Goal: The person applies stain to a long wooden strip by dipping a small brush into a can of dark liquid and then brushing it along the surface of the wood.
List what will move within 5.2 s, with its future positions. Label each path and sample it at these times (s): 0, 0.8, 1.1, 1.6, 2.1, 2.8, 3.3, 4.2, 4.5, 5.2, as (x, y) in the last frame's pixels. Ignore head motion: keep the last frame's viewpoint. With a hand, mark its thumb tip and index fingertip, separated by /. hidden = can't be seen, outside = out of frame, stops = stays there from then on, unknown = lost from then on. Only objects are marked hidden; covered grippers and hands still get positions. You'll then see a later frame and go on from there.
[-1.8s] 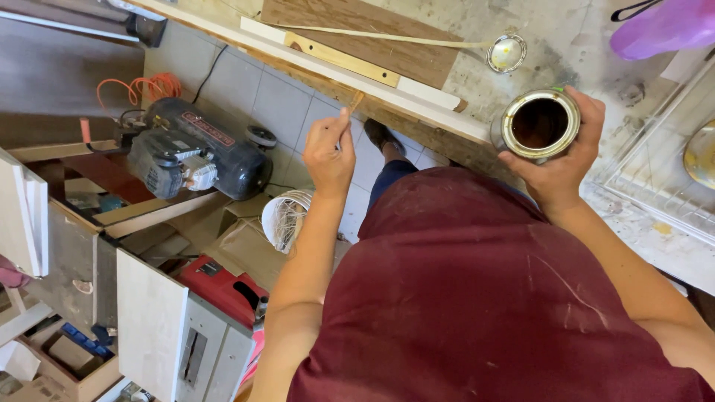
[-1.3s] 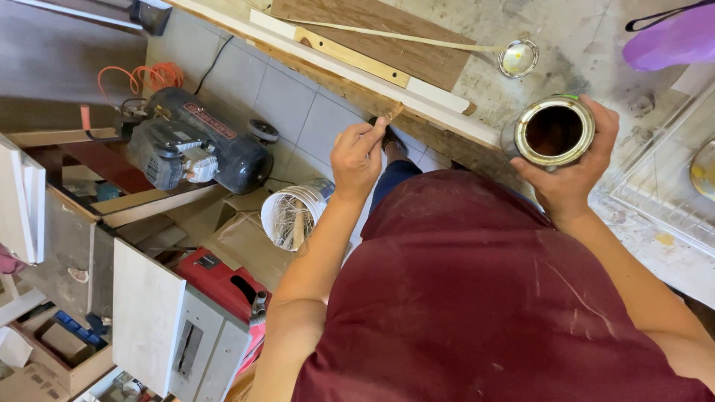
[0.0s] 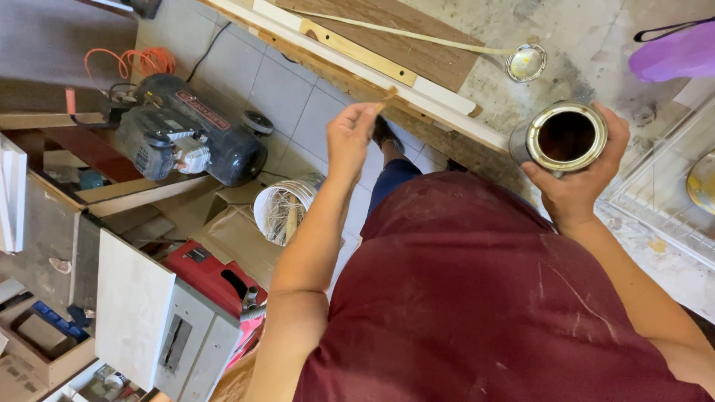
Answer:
small wooden-handled brush: (382, 103) (335, 95) (383, 115) (370, 102) (482, 140) (618, 155) (492, 139) (389, 125) (397, 130) (459, 147)
open metal can of dark stain: (561, 138) (559, 141) (560, 140) (562, 141) (555, 146) (565, 153) (558, 146) (601, 121) (602, 120) (589, 119)
left hand: (372, 112)/(378, 113) (335, 101)/(342, 99) (374, 116)/(381, 117) (359, 109)/(367, 109) (444, 142)/(468, 138) (584, 149)/(608, 144) (697, 147)/(657, 145) (384, 139)/(386, 128) (394, 143)/(397, 131) (439, 157)/(451, 151)
right hand: (526, 163)/(596, 113) (524, 163)/(595, 113) (526, 163)/(597, 112) (527, 165)/(596, 112) (510, 172)/(590, 115) (515, 175)/(598, 122) (514, 166)/(595, 116) (561, 137)/(647, 101) (563, 137)/(647, 99) (554, 129)/(626, 101)

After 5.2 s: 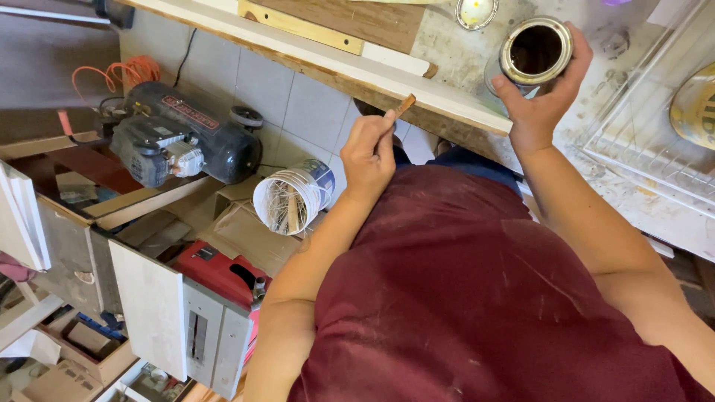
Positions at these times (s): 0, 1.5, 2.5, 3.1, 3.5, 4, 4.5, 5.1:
small wooden-handled brush: (399, 111) (476, 139) (460, 146) (441, 134) (388, 126) (427, 127) (326, 90) (371, 109)
left hand: (381, 125)/(391, 117) (449, 144)/(465, 140) (445, 150)/(452, 146) (433, 147)/(440, 143) (385, 139)/(388, 131) (405, 138)/(415, 128) (324, 113)/(331, 99) (363, 126)/(369, 115)

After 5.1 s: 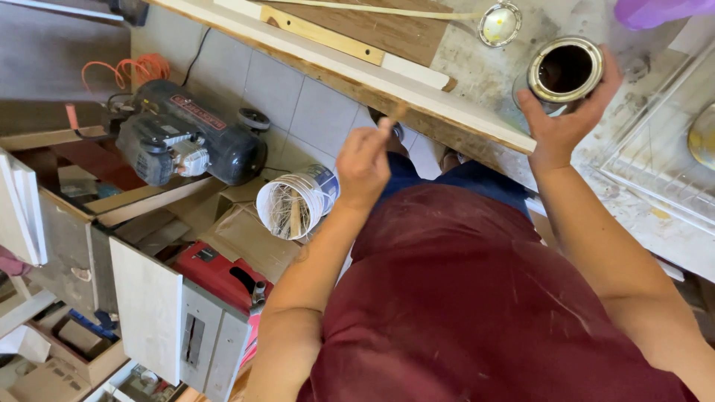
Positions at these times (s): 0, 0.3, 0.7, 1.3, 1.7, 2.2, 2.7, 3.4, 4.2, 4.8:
small wooden-handled brush: (392, 118) (466, 140) (504, 155) (477, 156) (487, 158) (496, 164) (422, 136) (353, 98) (301, 86) (310, 72)
left hand: (383, 135)/(391, 125) (431, 155)/(453, 141) (473, 164)/(492, 156) (464, 163)/(472, 161) (469, 164)/(476, 164) (473, 167)/(484, 166) (416, 146)/(424, 143) (350, 114)/(359, 108) (295, 99)/(302, 91) (301, 86)/(315, 75)

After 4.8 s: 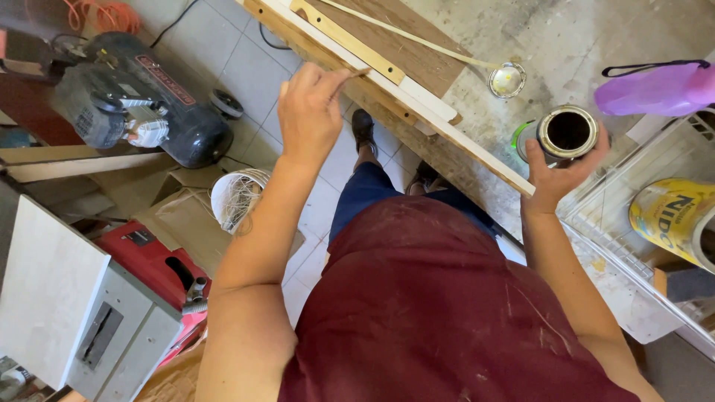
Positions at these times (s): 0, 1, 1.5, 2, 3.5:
small wooden-handled brush: (353, 74) (416, 144) (388, 128) (457, 168) (388, 128)
left hand: (340, 85)/(358, 78) (406, 149)/(413, 145) (384, 138)/(390, 138) (438, 172)/(448, 167) (370, 127)/(378, 123)

